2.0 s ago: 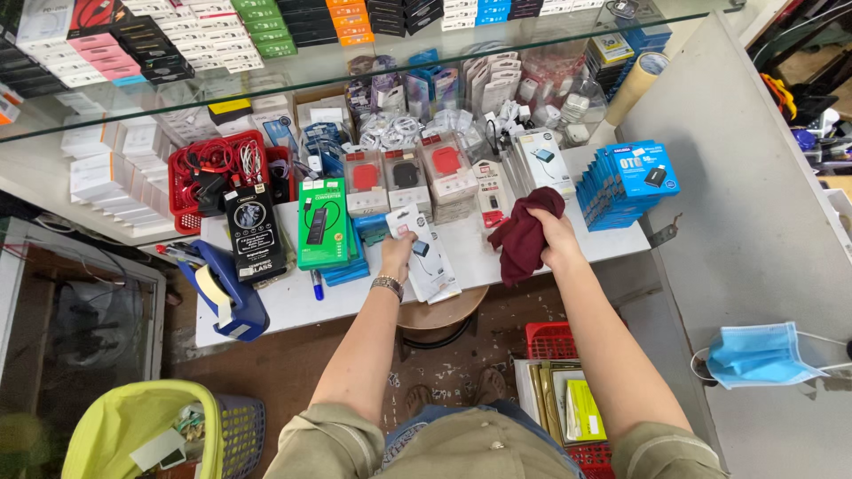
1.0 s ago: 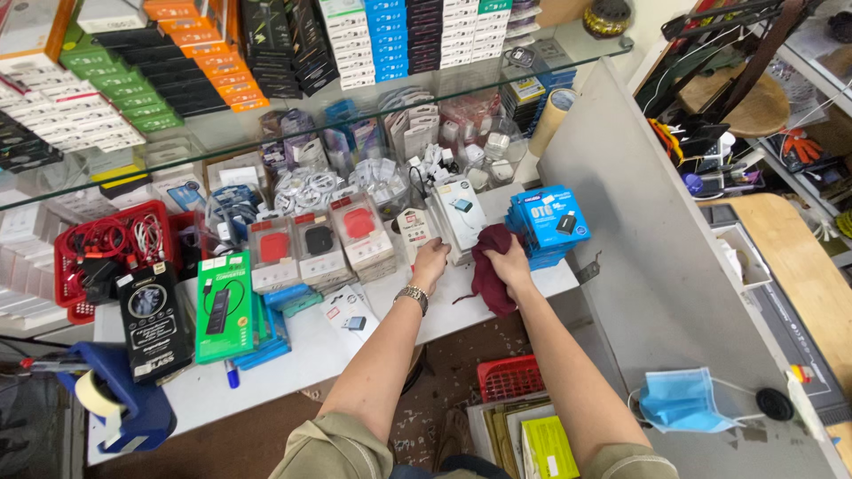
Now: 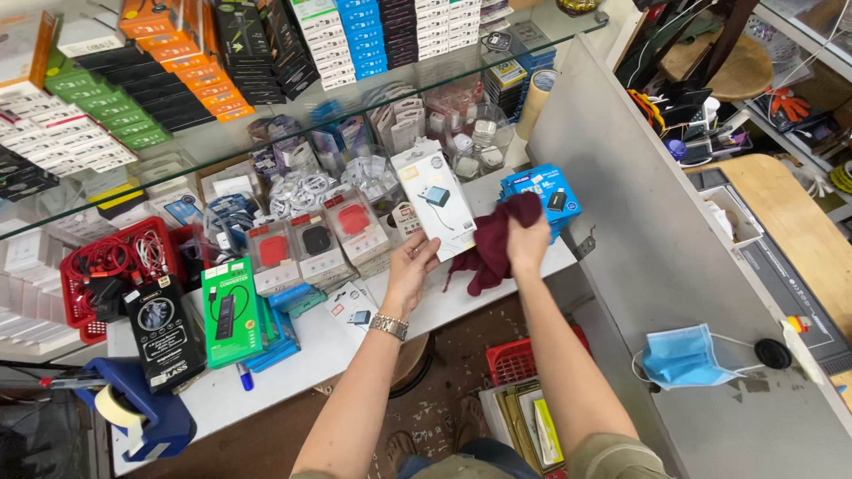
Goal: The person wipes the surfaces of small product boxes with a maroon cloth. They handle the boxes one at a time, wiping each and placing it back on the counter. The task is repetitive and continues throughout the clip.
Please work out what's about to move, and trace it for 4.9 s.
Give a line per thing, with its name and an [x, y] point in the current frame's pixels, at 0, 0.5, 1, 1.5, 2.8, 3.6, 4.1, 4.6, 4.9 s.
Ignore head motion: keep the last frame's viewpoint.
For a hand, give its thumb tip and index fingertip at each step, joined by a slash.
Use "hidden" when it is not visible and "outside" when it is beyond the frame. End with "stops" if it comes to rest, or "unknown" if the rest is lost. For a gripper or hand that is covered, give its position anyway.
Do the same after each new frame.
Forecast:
maroon cloth: [495, 243] [456, 239] [415, 231] [414, 250] [435, 250] [453, 236] [439, 270] [443, 271] [434, 259]
white box with teal adapter picture: [435, 201] [428, 232] [388, 255] [394, 275] [410, 273] [411, 253] [392, 242] [389, 239] [385, 248]
left hand: [436, 246]/[438, 235] [424, 278]/[427, 264] [416, 280]/[418, 263] [403, 284]/[401, 273] [415, 281]/[411, 267] [408, 272]/[399, 263] [392, 247]/[393, 230] [371, 249]/[367, 234] [357, 239]/[359, 234]
right hand: [505, 214]/[517, 202] [447, 223]/[467, 205] [406, 252]/[425, 215] [401, 263]/[420, 205] [433, 240]/[448, 206] [455, 216]/[452, 204] [442, 248]/[441, 234] [455, 225]/[460, 217] [418, 269]/[428, 237]

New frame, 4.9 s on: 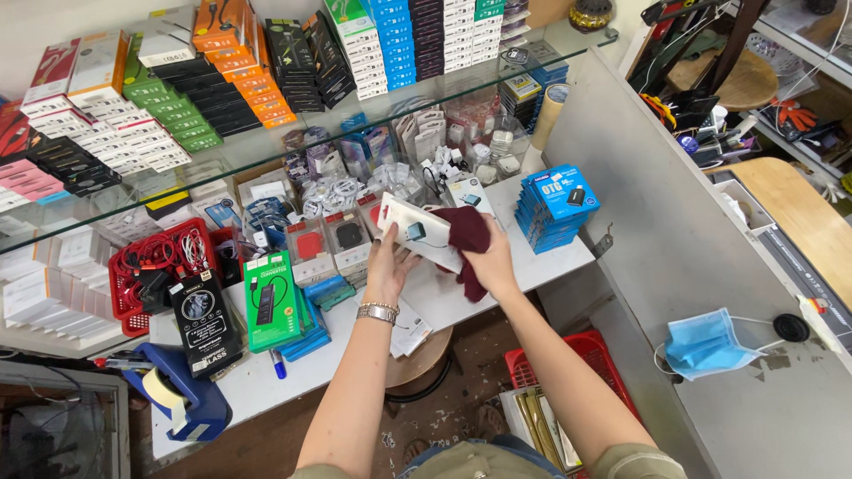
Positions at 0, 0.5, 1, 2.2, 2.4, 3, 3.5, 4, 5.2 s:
maroon cloth: [467, 239] [430, 253] [432, 240] [436, 278] [429, 259] [424, 224] [442, 225] [441, 238] [469, 245]
white box with teal adapter picture: [419, 232] [395, 224] [421, 231] [393, 228] [384, 219] [407, 245] [418, 243] [369, 216] [392, 304]
left hand: [393, 224]/[392, 222] [364, 211]/[397, 200] [397, 214]/[427, 212] [377, 208]/[374, 215] [402, 207]/[362, 207] [424, 245]/[408, 204] [428, 244]/[409, 209] [357, 204]/[361, 195] [375, 297]/[355, 296]
right hand: [452, 248]/[462, 220] [432, 285]/[435, 248] [421, 257]/[425, 211] [425, 253]/[424, 241] [430, 269]/[432, 233] [417, 219]/[415, 199] [437, 200]/[432, 197] [431, 224]/[429, 213] [467, 223]/[473, 211]

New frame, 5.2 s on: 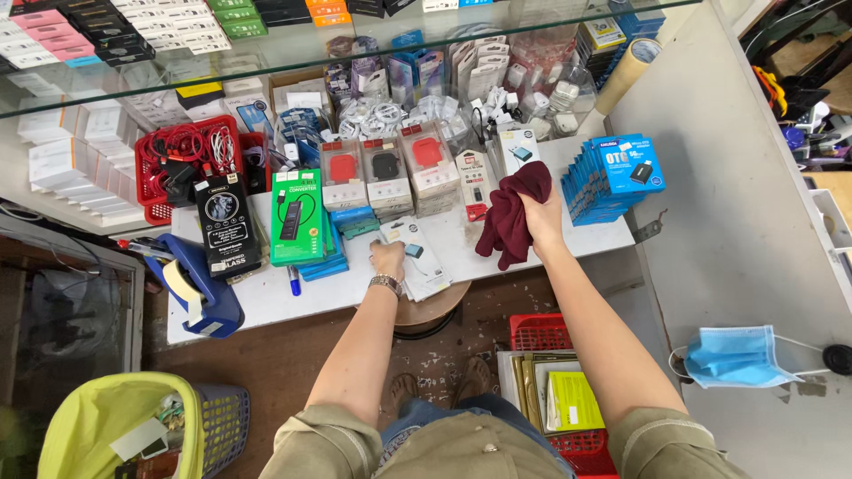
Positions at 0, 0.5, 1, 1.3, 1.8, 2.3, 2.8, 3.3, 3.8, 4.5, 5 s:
maroon cloth: [513, 213] [553, 221] [552, 209] [533, 204] [482, 204] [468, 188] [472, 193] [474, 189] [473, 198] [473, 197] [488, 212]
white box with teal adapter picture: [520, 150] [520, 150] [532, 156] [530, 153] [472, 171] [450, 203] [453, 205] [451, 209] [445, 206] [445, 164] [434, 163]
left hand: [398, 244]/[378, 238] [493, 187]/[492, 185] [514, 190]/[508, 185] [502, 200]/[502, 191] [463, 178]/[466, 177] [456, 210]/[451, 192] [457, 216]/[451, 182] [461, 214]/[452, 181] [446, 184]/[414, 163] [454, 153]/[434, 151] [386, 135]/[409, 130]
right hand: [517, 189]/[525, 176] [556, 187]/[562, 182] [550, 186]/[555, 178] [528, 192]/[544, 176] [472, 205]/[502, 167] [461, 189]/[477, 157] [466, 184]/[478, 159] [470, 179]/[479, 156] [483, 170]/[463, 174] [471, 178]/[466, 163] [482, 191]/[473, 180]

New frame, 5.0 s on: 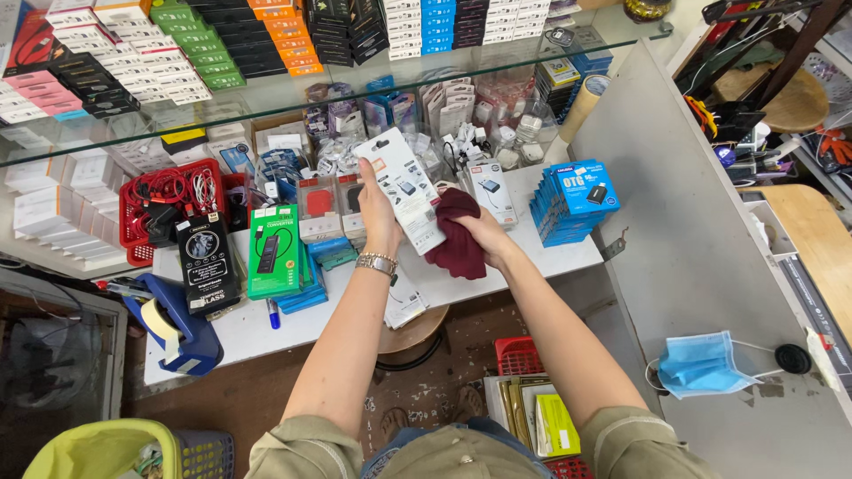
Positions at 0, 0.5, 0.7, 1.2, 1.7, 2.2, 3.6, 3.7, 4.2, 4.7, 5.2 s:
maroon cloth: [458, 233] [445, 214] [429, 199] [424, 219] [421, 205] [412, 235] [515, 252] [513, 251] [500, 236] [478, 229] [441, 242]
white box with teal adapter picture: [403, 189] [407, 211] [420, 224] [409, 248] [410, 244] [367, 230] [369, 278] stops
white adapter box with red logo: [491, 192] [491, 192] [491, 192] [491, 192] [491, 192] [491, 192] [491, 192] [491, 192] [494, 187] [480, 197] [425, 226]
left hand: [359, 165]/[381, 159] [396, 168]/[390, 164] [402, 187]/[424, 187] [398, 205]/[414, 200] [386, 188]/[404, 185] [325, 238]/[350, 218] [467, 223]/[455, 219] [476, 221]/[461, 220] [484, 235]/[482, 227] [463, 247]/[465, 235] [404, 201]/[435, 204]
right hand: [451, 213]/[443, 203] [440, 193]/[441, 178] [418, 204]/[427, 176] [418, 203]/[422, 181] [416, 207]/[422, 192] [412, 240]/[425, 208] [526, 220]/[529, 213] [520, 222]/[523, 214] [501, 223]/[511, 209] [483, 223]/[499, 204] [427, 251]/[454, 210]

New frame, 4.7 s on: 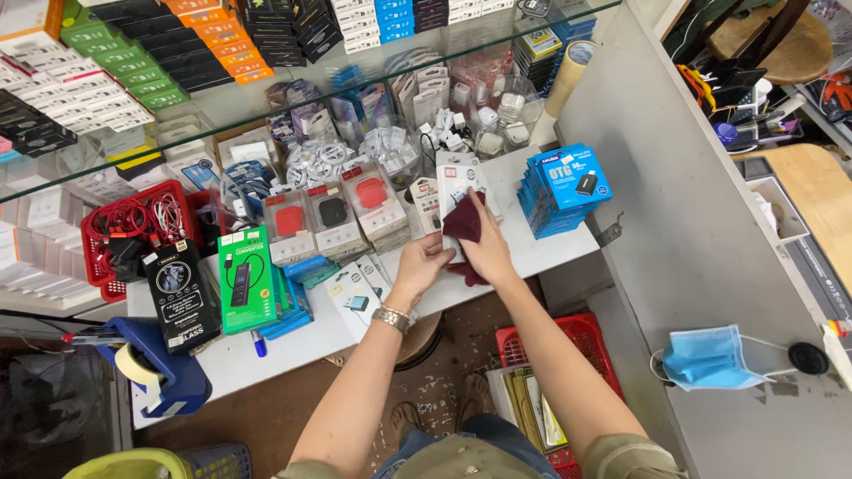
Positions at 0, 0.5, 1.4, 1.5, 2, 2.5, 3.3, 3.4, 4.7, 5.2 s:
maroon cloth: [463, 229] [421, 254] [443, 232] [440, 234] [421, 233] [430, 224] [433, 247] [425, 239] [391, 269] [372, 287]
white adapter box with red logo: [458, 200] [400, 241] [413, 253] [411, 250] [407, 257] [409, 244] [396, 255] [396, 245] [349, 255] [317, 246]
left hand: [449, 250]/[450, 236] [375, 215]/[412, 209] [393, 223]/[415, 238] [399, 223]/[406, 220] [394, 223]/[408, 229] [391, 227]/[403, 231] [373, 214]/[365, 202] [382, 215]/[362, 207] [331, 216]/[334, 212] [258, 230]/[299, 206]
right hand: [468, 222]/[483, 199] [408, 266]/[431, 217] [441, 207]/[441, 192] [438, 218]/[431, 208] [408, 222]/[413, 197] [425, 202]/[428, 184] [423, 223]/[421, 213] [408, 226]/[417, 209] [379, 267]/[383, 236] [362, 305]/[356, 267]

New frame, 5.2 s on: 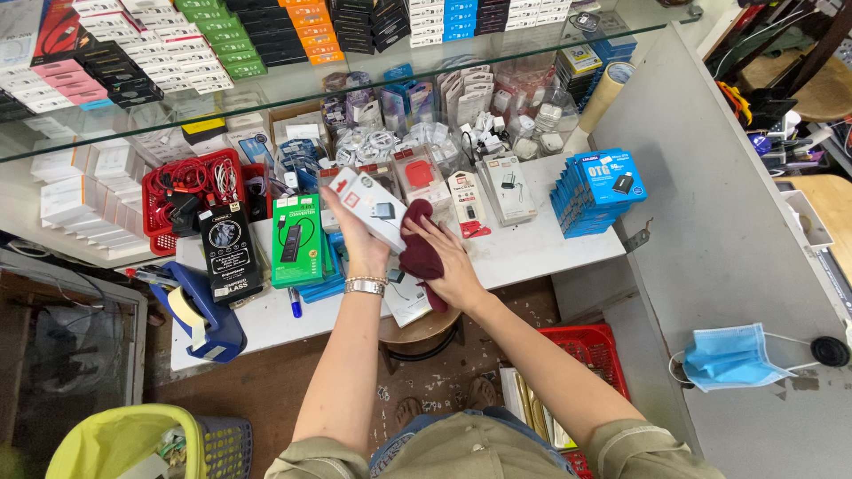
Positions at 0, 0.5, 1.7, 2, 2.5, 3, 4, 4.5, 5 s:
maroon cloth: [421, 250] [425, 251] [476, 301] [547, 306] [577, 298] [574, 271] [550, 269] [504, 218] [457, 235]
white adapter box with red logo: [373, 209] [368, 229] [428, 260] [515, 246] [554, 236] [545, 216] stops
white box with black adapter picture: [509, 186] [509, 186] [509, 186] [509, 186] [509, 186] [509, 186] [487, 153] [479, 175] [427, 210]
left hand: [322, 189]/[357, 175] [309, 213]/[341, 194] [424, 274]/[429, 274] [506, 265]/[504, 250] [532, 255]/[536, 256] [500, 208]/[483, 213] [479, 188]/[468, 190] [455, 185]/[466, 185] [401, 198]/[431, 191]
right hand: [410, 265]/[408, 230] [418, 236]/[423, 205] [459, 268]/[457, 282] [541, 274]/[535, 275] [568, 266]/[562, 271] [562, 242]/[566, 251] [533, 243]/[543, 231] [499, 206]/[504, 183] [437, 216]/[450, 189]

